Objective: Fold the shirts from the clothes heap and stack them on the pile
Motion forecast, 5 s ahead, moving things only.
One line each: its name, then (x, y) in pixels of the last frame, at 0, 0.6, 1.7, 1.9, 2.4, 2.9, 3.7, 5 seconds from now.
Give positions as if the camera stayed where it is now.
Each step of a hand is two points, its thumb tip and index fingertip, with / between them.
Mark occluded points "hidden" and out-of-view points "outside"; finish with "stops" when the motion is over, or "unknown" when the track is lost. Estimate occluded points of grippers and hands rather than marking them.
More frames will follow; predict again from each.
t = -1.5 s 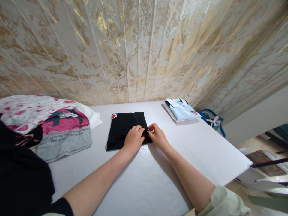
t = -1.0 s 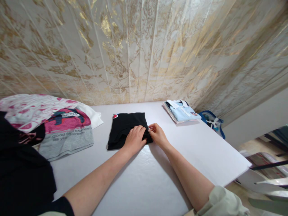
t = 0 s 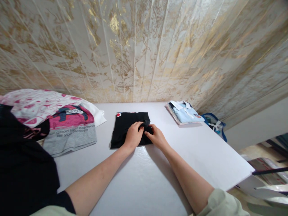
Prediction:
left hand: (142, 127)/(146, 124) (143, 129)/(148, 126) (150, 142)/(151, 139) (148, 143)/(149, 140) (121, 141)/(127, 140) (129, 143)/(134, 136) (136, 150)/(132, 133) (116, 129)/(117, 131)
right hand: (147, 133)/(146, 127) (148, 130)/(146, 128) (154, 133)/(152, 132) (154, 135)/(152, 135) (149, 136)/(146, 137) (145, 136)/(141, 136) (125, 122)/(125, 114) (150, 130)/(149, 128)

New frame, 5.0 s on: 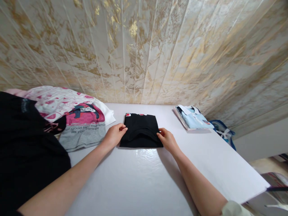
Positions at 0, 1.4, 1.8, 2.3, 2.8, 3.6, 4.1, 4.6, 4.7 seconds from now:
black T-shirt with colourful round prints: (141, 130) (142, 131) (142, 131) (143, 131) (143, 135) (141, 144) (134, 141) stops
left hand: (126, 129)/(126, 131) (120, 134)/(119, 136) (126, 130)/(121, 135) (126, 134)/(121, 135) (121, 138)/(120, 139) (135, 145)/(133, 144) (133, 133)/(136, 128) (129, 130)/(129, 128) (120, 127)/(119, 126)
right hand: (158, 133)/(157, 131) (163, 136)/(163, 137) (161, 132)/(163, 136) (159, 136)/(162, 137) (159, 147)/(164, 149) (162, 138)/(163, 136) (151, 144)/(147, 144) (154, 137)/(151, 131) (155, 135)/(153, 129)

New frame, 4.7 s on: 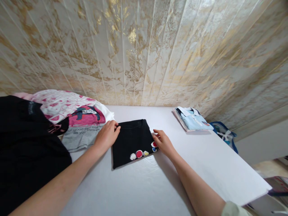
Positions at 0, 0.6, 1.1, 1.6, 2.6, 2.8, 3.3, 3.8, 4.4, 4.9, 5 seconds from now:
black T-shirt with colourful round prints: (133, 142) (133, 142) (132, 142) (133, 142) (136, 143) (132, 149) (136, 151) (200, 113) (202, 113) (194, 115) (193, 115)
left hand: (120, 128)/(120, 127) (116, 131)/(114, 134) (118, 131)/(115, 133) (122, 131)/(119, 129) (124, 128)/(119, 131) (131, 131)/(128, 132) (135, 132)/(133, 132) (128, 134)/(128, 134) stops
right hand: (155, 136)/(153, 131) (148, 128)/(149, 129) (149, 127)/(149, 129) (147, 125)/(149, 129) (148, 126)/(148, 123) (140, 132)/(136, 133) (136, 135)/(137, 133) (199, 102)/(202, 104) (199, 105)/(198, 104) (192, 105)/(193, 107) (194, 104)/(194, 107)

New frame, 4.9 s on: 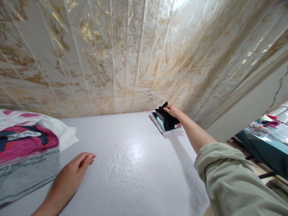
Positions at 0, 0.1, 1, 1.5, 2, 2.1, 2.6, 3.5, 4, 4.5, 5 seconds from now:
right hand: (165, 109)/(166, 110) (167, 107)/(167, 110) (172, 113)/(170, 111) (157, 112)/(159, 112) (160, 114)/(162, 112) (162, 116)/(165, 115) (170, 119)/(172, 120) (172, 126)/(169, 120) (174, 122)/(176, 119) (173, 116)/(175, 116) (161, 113)/(165, 112)

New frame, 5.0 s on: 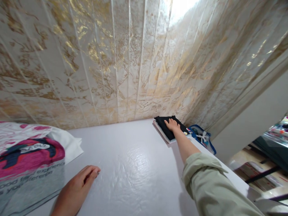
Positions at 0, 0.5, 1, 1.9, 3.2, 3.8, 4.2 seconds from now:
grey T-shirt with pink print: (31, 169) (31, 169) (31, 169) (31, 169) (35, 165) (78, 186) (79, 189)
left hand: (98, 171)/(99, 175) (98, 171)/(99, 175) (98, 171)/(99, 176) (94, 174)/(98, 178) (44, 190)/(50, 189) (126, 190)/(123, 203) (119, 192)/(119, 204)
right hand: (165, 121)/(169, 120) (158, 116)/(163, 116) (156, 119)/(163, 117) (141, 137)/(140, 132) (121, 166)/(117, 161) (117, 171)/(118, 185) (117, 172)/(116, 176)

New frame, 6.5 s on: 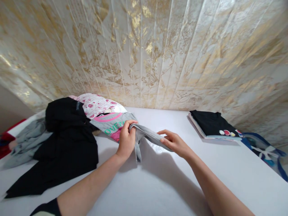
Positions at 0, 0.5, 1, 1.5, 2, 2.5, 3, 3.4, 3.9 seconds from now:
grey T-shirt with pink print: (133, 131) (162, 135) (169, 125) (155, 155) (153, 151) (152, 149) (151, 153) (153, 153) (152, 149)
left hand: (134, 127)/(137, 124) (166, 164)/(173, 164) (126, 119)/(129, 117) (146, 141)/(149, 137) (134, 136)/(130, 138) (134, 128)/(133, 125) (153, 144)/(154, 135) stops
right hand: (159, 141)/(158, 140) (189, 121)/(182, 122) (139, 139)/(134, 122) (167, 143)/(163, 138) (181, 141)/(182, 134) (191, 144)/(188, 143) (163, 138)/(162, 132) (178, 133)/(178, 129) (191, 164)/(188, 159)

